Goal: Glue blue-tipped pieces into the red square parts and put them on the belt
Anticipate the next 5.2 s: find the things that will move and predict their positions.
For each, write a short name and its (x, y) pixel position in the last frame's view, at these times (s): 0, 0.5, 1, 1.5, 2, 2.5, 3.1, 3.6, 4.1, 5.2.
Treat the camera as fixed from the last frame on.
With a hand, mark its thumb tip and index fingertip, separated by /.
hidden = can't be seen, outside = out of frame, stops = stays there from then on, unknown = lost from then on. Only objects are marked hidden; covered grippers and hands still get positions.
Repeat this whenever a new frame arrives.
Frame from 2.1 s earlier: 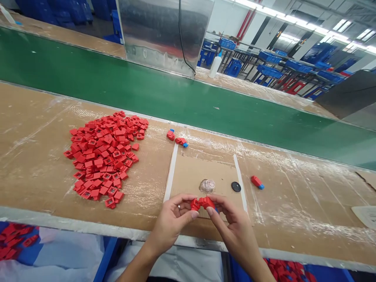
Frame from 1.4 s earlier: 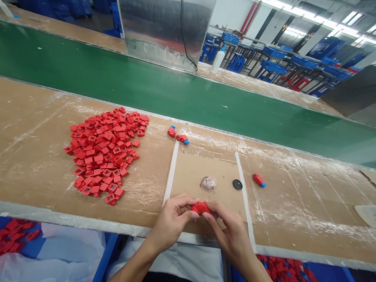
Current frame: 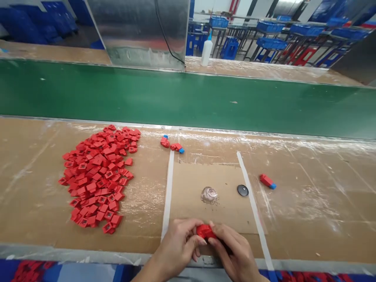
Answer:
red piece with blue tip: (267, 182) (267, 182) (267, 182) (266, 177) (276, 180) (275, 184) (245, 191) (227, 195) stops
red square part: hidden hidden hidden (153, 187) (171, 196) (173, 203) (191, 212) (192, 219) (191, 219) (201, 224)
left hand: (206, 235)/(211, 239) (139, 179)/(143, 174) (138, 157)/(140, 158) (159, 189)/(156, 177) (177, 196)/(174, 185) (179, 206)/(180, 202) (193, 218)/(195, 201) (196, 225)/(196, 211) (192, 223)/(195, 212) (206, 235)/(205, 217)

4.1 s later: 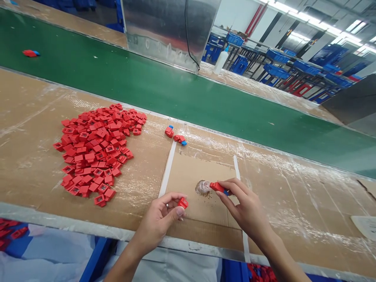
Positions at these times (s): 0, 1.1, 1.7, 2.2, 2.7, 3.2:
red piece with blue tip: (219, 187) (221, 185) (207, 208) (204, 209) (202, 214) (208, 216)
red square part: (183, 203) (192, 209) (194, 210) (195, 210) (194, 214) (199, 214)
left hand: (185, 206)/(187, 198) (196, 218)/(197, 203) (199, 219)/(199, 206) (199, 218)/(201, 206) (198, 219)/(203, 215) (204, 222)/(208, 214)
right hand: (221, 191)/(217, 187) (221, 190)/(219, 183) (211, 214)/(208, 205) (206, 215)/(203, 208) (204, 219)/(198, 218) (212, 223)/(208, 215)

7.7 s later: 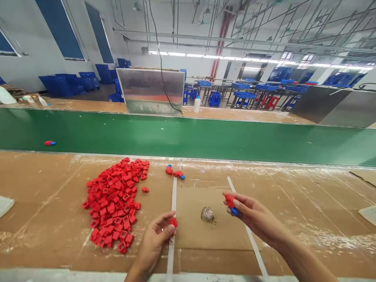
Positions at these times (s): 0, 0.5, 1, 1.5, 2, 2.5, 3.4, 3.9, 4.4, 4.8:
red piece with blue tip: (231, 204) (225, 209) (219, 210) (217, 211) (217, 209) (217, 205) (197, 229) (199, 234) (200, 232) (207, 234)
red square part: (174, 222) (195, 228) (197, 231) (197, 231) (195, 230) (195, 232) (195, 235) (196, 238) (198, 238) (203, 239)
left hand: (175, 226)/(176, 214) (200, 233)/(196, 222) (201, 235)/(200, 226) (201, 235)/(201, 227) (198, 235)/(197, 224) (198, 236)/(195, 224) (198, 239)/(199, 228) (201, 243)/(202, 234) (203, 242)/(203, 232) (207, 242)/(211, 239)
right hand: (234, 200)/(222, 195) (226, 213)/(221, 205) (222, 214)/(218, 211) (220, 215)/(217, 212) (220, 212)/(217, 207) (222, 213)/(220, 201) (205, 235)/(200, 226) (207, 244)/(200, 237) (208, 242)/(202, 236) (215, 246)/(210, 234)

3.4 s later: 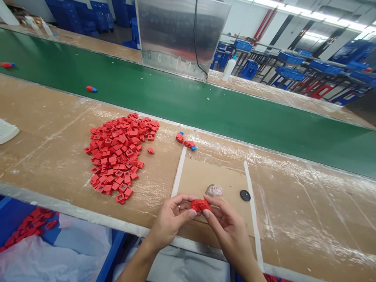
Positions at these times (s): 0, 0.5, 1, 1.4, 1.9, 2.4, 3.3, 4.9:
red piece with blue tip: (204, 205) (204, 211) (205, 210) (211, 212) (207, 218) (208, 214) (207, 217) hidden
red square part: (195, 206) (196, 210) (197, 209) (202, 211) (199, 216) (200, 212) (200, 216) hidden
red square part: (150, 150) (150, 150) (150, 150) (150, 150) (150, 150) (150, 150) (150, 150) (170, 190)
left hand: (198, 211)/(200, 201) (200, 216)/(203, 207) (202, 214)/(204, 205) (206, 216)/(210, 213) (199, 220)/(202, 229) (205, 218)/(206, 219) (205, 217)/(202, 230) (175, 184)/(178, 182)
right hand: (207, 210)/(203, 199) (207, 218)/(200, 210) (207, 216)/(202, 208) (213, 220)/(211, 209) (210, 222)/(206, 225) (209, 221)/(207, 214) (211, 221)/(210, 226) unknown

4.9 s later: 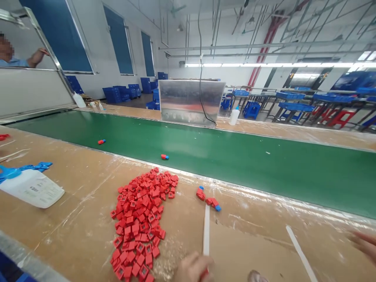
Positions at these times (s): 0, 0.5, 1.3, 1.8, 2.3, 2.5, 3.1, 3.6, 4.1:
red piece with blue tip: (164, 157) (192, 177) (304, 259) outside outside outside outside outside outside
red square part: (204, 274) (215, 281) outside outside outside outside outside outside outside

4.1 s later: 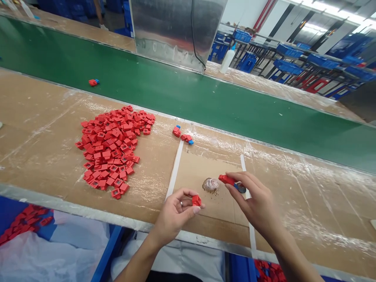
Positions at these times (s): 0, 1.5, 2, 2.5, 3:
red piece with blue tip: (228, 181) (208, 205) (208, 208) (219, 218) (211, 208)
red square part: (196, 201) (198, 204) (199, 207) (208, 213) (203, 207)
left hand: (201, 207)/(197, 198) (202, 211)/(202, 199) (204, 215)/(205, 203) (206, 220)/(210, 208) (207, 210)/(211, 212)
right hand: (230, 183)/(226, 177) (209, 210)/(204, 198) (211, 214)/(207, 203) (223, 225)/(218, 219) (215, 214)/(210, 207)

